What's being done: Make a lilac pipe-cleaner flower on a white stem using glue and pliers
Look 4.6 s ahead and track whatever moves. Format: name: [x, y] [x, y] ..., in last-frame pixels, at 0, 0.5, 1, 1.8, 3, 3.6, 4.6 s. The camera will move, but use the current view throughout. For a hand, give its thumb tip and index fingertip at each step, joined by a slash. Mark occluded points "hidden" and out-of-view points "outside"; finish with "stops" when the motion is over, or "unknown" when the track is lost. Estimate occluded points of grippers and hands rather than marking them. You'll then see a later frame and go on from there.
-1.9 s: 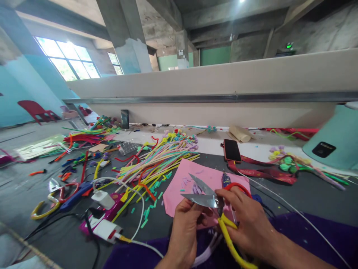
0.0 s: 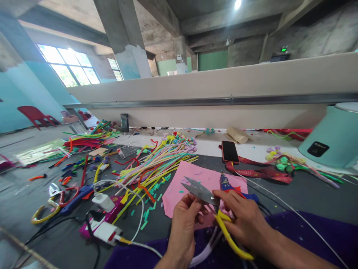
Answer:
lilac pipe-cleaner flower with stem: [198, 199] [190, 187] [191, 187] [212, 196] [213, 197] [203, 190] [194, 193]
scissors with red and yellow handles: [216, 203] [224, 194] [219, 201] [239, 182] [237, 189] [232, 193] [217, 202]
left hand: [203, 198]/[203, 198] [196, 195]/[197, 202] [198, 196]/[196, 200] [218, 208]/[211, 213] [218, 207]/[212, 216] [206, 199]/[204, 206] [208, 205]/[204, 198]
right hand: [225, 216]/[213, 194] [222, 208]/[218, 189] [216, 219]/[214, 196] [230, 198]/[227, 181] [225, 206]/[226, 183] [222, 204]/[223, 182] [226, 215]/[214, 191]

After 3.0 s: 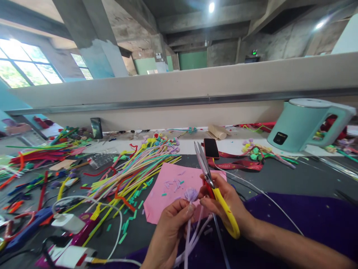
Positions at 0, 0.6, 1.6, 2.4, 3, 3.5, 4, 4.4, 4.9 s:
lilac pipe-cleaner flower with stem: [191, 197] [182, 191] [173, 196] [172, 200] [172, 199] [170, 199] [169, 192] [169, 190] [170, 189]
scissors with red and yellow handles: [212, 185] [209, 190] [196, 200] [196, 201] [197, 202] [197, 202] [204, 193] [202, 197] [202, 196]
left hand: [195, 205]/[191, 216] [184, 200]/[182, 207] [186, 206]/[183, 199] [185, 204]/[185, 201] [184, 203]/[184, 200] [183, 202]/[183, 198] [177, 200]/[178, 199] [175, 199]/[178, 198] [173, 199]/[178, 198]
right hand: [201, 203]/[203, 180] [201, 202]/[201, 180] [206, 212]/[193, 191] [204, 213]/[192, 193] [203, 213]/[193, 193] [204, 213]/[193, 193] [202, 203]/[197, 185] [200, 208]/[195, 189] [199, 208]/[195, 188]

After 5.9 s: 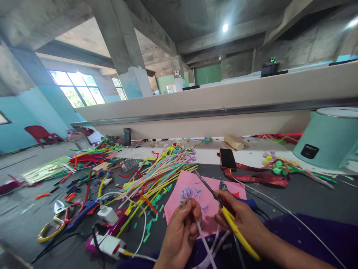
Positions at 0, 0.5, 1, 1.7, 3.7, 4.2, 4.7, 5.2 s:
lilac pipe-cleaner flower with stem: [187, 194] [192, 192] [190, 195] [191, 196] hidden [200, 195] [204, 199] [191, 194]
scissors with red and yellow handles: [221, 205] [226, 201] [226, 199] [224, 204] outside outside stops
green-handled long-nose pliers: hidden hidden hidden hidden outside outside outside [232, 231]
left hand: [192, 202]/[196, 206] [201, 203]/[197, 205] [197, 202]/[197, 204] [197, 203]/[199, 204] unknown
right hand: [217, 215]/[213, 197] [219, 220]/[214, 198] [221, 211]/[218, 190] [222, 216]/[217, 194] outside outside outside [233, 240]/[242, 249]

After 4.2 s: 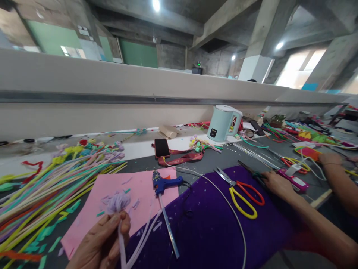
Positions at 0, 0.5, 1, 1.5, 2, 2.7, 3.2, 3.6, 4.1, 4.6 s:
lilac pipe-cleaner flower with stem: [117, 203] [121, 206] [102, 209] [128, 204] [111, 204] [88, 214] [91, 214] [90, 214] [92, 213] [98, 211]
green-handled long-nose pliers: [255, 175] [249, 165] [151, 222] [145, 229] [128, 229] [147, 209] [145, 209] [146, 209] [148, 207] [152, 205]
left hand: [121, 219]/[121, 214] [126, 216]/[126, 222] [109, 214]/[111, 215] [131, 213]/[138, 216] [113, 216]/[117, 215] [95, 221]/[97, 219] [93, 224]/[96, 225] [93, 224]/[96, 226] [94, 223]/[95, 226] [98, 224]/[101, 224]
right hand: [264, 178]/[262, 177] [251, 169]/[251, 170] [156, 229]/[165, 230] [155, 226]/[158, 222] [147, 259]/[145, 241] [166, 221]/[164, 224] [167, 220]/[166, 225] [166, 219]/[164, 227] [168, 216]/[169, 221] [171, 213]/[175, 219]

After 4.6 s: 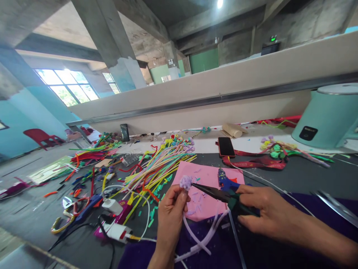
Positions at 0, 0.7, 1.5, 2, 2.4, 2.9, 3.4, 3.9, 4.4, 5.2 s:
lilac pipe-cleaner flower with stem: [186, 183] [182, 181] [183, 182] [183, 182] [184, 183] [174, 182] [178, 184] [181, 185] stops
green-handled long-nose pliers: [227, 197] [225, 202] [224, 203] [225, 202] [225, 202] [224, 202] [223, 207] [222, 205] stops
left hand: [187, 192]/[188, 193] [185, 190]/[183, 191] [186, 192]/[186, 193] [185, 192]/[186, 193] [185, 192]/[186, 192] [177, 190]/[177, 193] [180, 192]/[181, 191] [184, 191]/[187, 194] stops
right hand: [245, 215]/[250, 223] [242, 222]/[257, 227] [240, 223]/[240, 230] [240, 222]/[248, 231] [242, 220]/[249, 229] [241, 223]/[259, 225] [238, 227]/[244, 236] [239, 227]/[236, 231] [238, 228]/[238, 234] [237, 223]/[240, 233]

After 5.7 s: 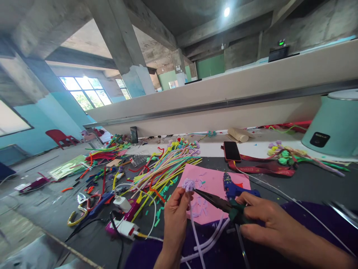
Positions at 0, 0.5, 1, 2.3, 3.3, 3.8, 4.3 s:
lilac pipe-cleaner flower with stem: [189, 186] [190, 186] [190, 185] [188, 187] [186, 194] [188, 191] [193, 193]
green-handled long-nose pliers: [230, 208] [232, 209] [231, 208] [232, 209] hidden hidden [288, 221]
left hand: [190, 193]/[192, 195] [191, 193]/[193, 193] [191, 192]/[194, 195] [190, 193]/[193, 195] [187, 201]/[191, 203] [191, 198]/[191, 201] [195, 201]/[198, 206]
right hand: [244, 228]/[257, 241] [247, 228]/[267, 237] [246, 229]/[266, 230] [246, 229]/[263, 235] unknown

